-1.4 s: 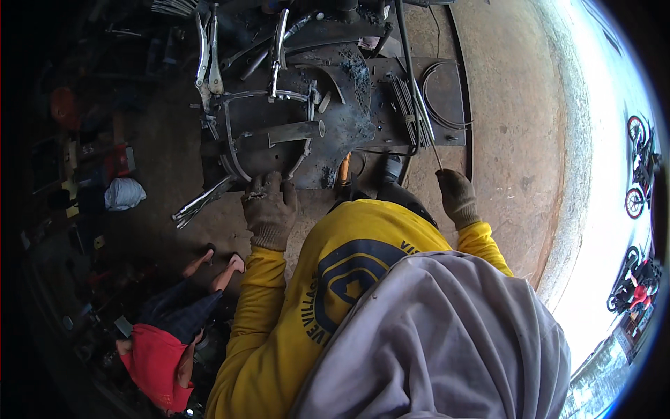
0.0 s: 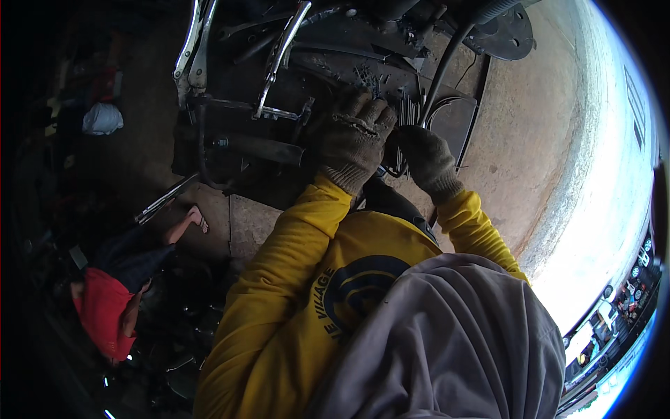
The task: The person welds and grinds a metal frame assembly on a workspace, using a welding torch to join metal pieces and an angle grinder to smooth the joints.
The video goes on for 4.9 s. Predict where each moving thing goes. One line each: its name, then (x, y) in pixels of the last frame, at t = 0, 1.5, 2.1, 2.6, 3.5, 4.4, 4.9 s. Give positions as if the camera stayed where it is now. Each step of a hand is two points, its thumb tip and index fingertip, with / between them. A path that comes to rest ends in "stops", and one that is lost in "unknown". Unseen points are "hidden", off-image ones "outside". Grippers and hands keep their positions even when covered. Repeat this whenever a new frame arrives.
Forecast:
left hand: (381, 133)/(390, 113) (381, 120)/(386, 99) (381, 118)/(382, 99) (325, 108)/(361, 80) (389, 121)/(386, 91) (391, 120)/(389, 96) (402, 119)/(399, 97)
right hand: (398, 146)/(393, 137) (407, 141)/(398, 132) (402, 132)/(395, 121) (409, 132)/(396, 116) (407, 141)/(401, 129) (418, 130)/(408, 112) (435, 137)/(433, 120)

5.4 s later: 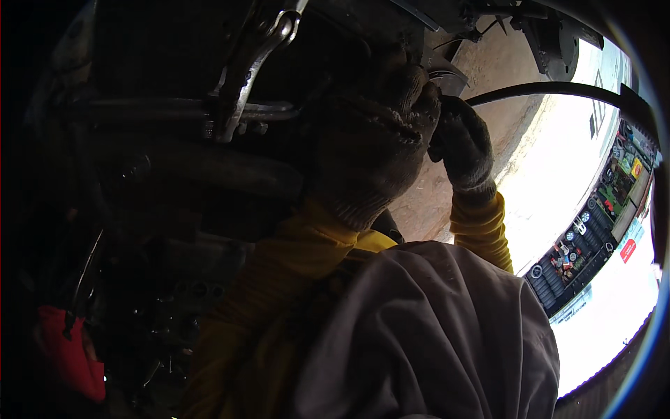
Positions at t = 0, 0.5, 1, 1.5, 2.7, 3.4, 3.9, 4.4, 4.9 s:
thin curved metal rod: hidden hidden hidden hidden hidden (403, 101) (409, 96) (419, 96) (419, 101)
short silver metal pipe: (407, 116) (407, 116) (407, 116) (407, 116) (407, 116) (399, 85) (400, 95) (447, 163) (458, 168)
left hand: (424, 121)/(428, 90) (399, 97)/(417, 77) (382, 57)/(380, 13) (387, 76)/(388, 34) (398, 98)/(409, 70) (383, 95)/(401, 74) (387, 96)/(402, 72) (401, 98)/(407, 72) (404, 92)/(413, 70)
right hand: (450, 116)/(424, 103) (446, 162)/(434, 147) (349, 249)/(345, 245) (332, 244)/(328, 244) (453, 39)/(436, 5) (372, 113)/(379, 116) (383, 121)/(390, 120) (428, 186)/(425, 172) (450, 187)/(459, 168)

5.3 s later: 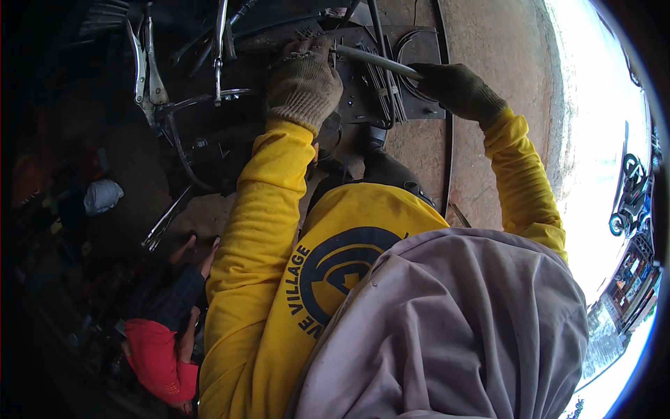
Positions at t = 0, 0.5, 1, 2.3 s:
thin curved metal rod: (327, 51) (300, 47) (301, 61) hidden
short silver metal pipe: (379, 62) (357, 68) (337, 104) (324, 124)
left hand: (328, 61)/(327, 39) (277, 64)/(291, 40) (284, 63)/(299, 50) (298, 74)/(311, 64)
right hand: (422, 84)/(412, 68) (396, 90)/(391, 90) (358, 144)/(358, 138) (331, 165)/(333, 153)

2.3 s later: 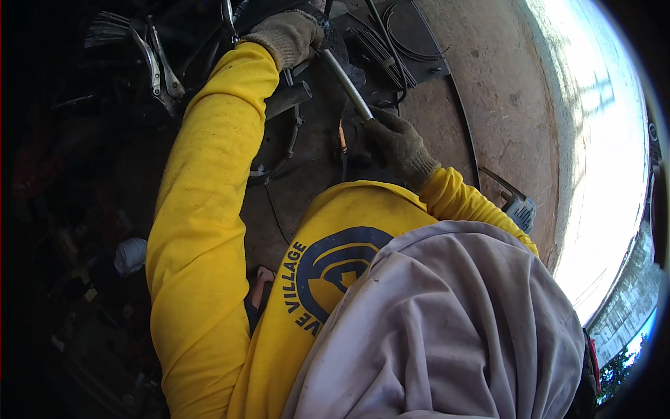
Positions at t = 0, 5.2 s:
short silver metal pipe: (348, 86) (401, 119)
right hand: (367, 123)/(362, 118) (411, 148)/(402, 142)

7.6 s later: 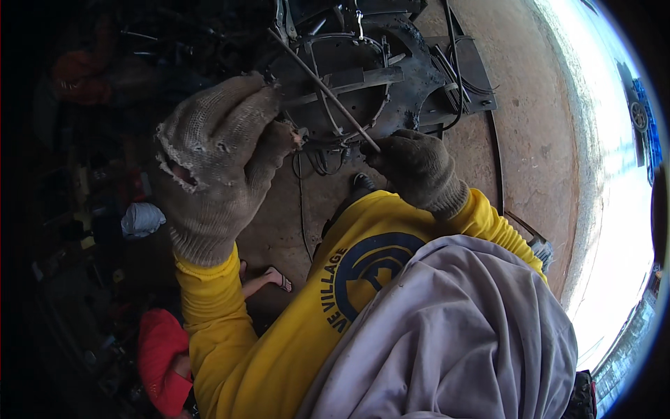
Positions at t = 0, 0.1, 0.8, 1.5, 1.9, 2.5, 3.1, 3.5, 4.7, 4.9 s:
thin curved metal rod: (326, 90) (325, 114) (331, 113) (336, 121) (335, 115) (333, 107) (337, 124) stops
left hand: (286, 123)/(268, 91) (300, 126)/(293, 94) (315, 104)/(333, 104) (323, 111)/(342, 110) (328, 118)/(347, 115) (318, 95)/(339, 92) (323, 111)/(343, 109) (324, 114)/(343, 115) stops
right hand: (375, 163)/(369, 151) (369, 168)/(361, 156) (419, 222)/(424, 215) (343, 151)/(353, 139) (341, 143)/(346, 132) stops

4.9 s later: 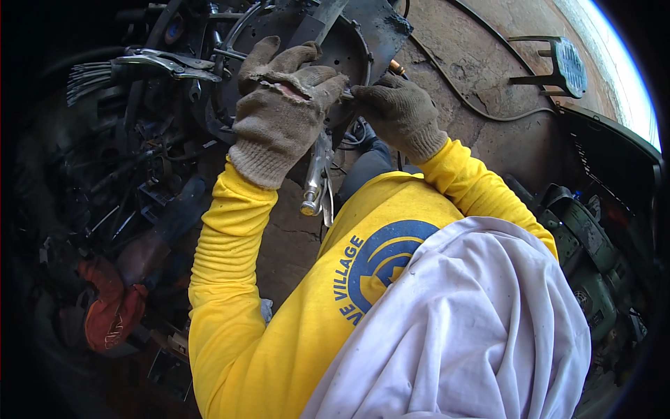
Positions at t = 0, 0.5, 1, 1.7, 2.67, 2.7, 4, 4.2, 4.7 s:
left hand: (318, 98)/(339, 77) (327, 100)/(344, 82) (334, 102)/(345, 86) (337, 97)/(348, 81) (338, 92)/(345, 77) (339, 88)/(344, 74) (330, 96)/(340, 84) (328, 104)/(338, 93) (345, 100)/(350, 89)
right hand: (362, 107)/(355, 92) (367, 106)/(360, 95) (368, 106)/(361, 95) (367, 105)/(361, 92) (365, 107)/(362, 94) (364, 106)/(362, 94) (464, 34)/(461, 31) (430, 1)/outside outside

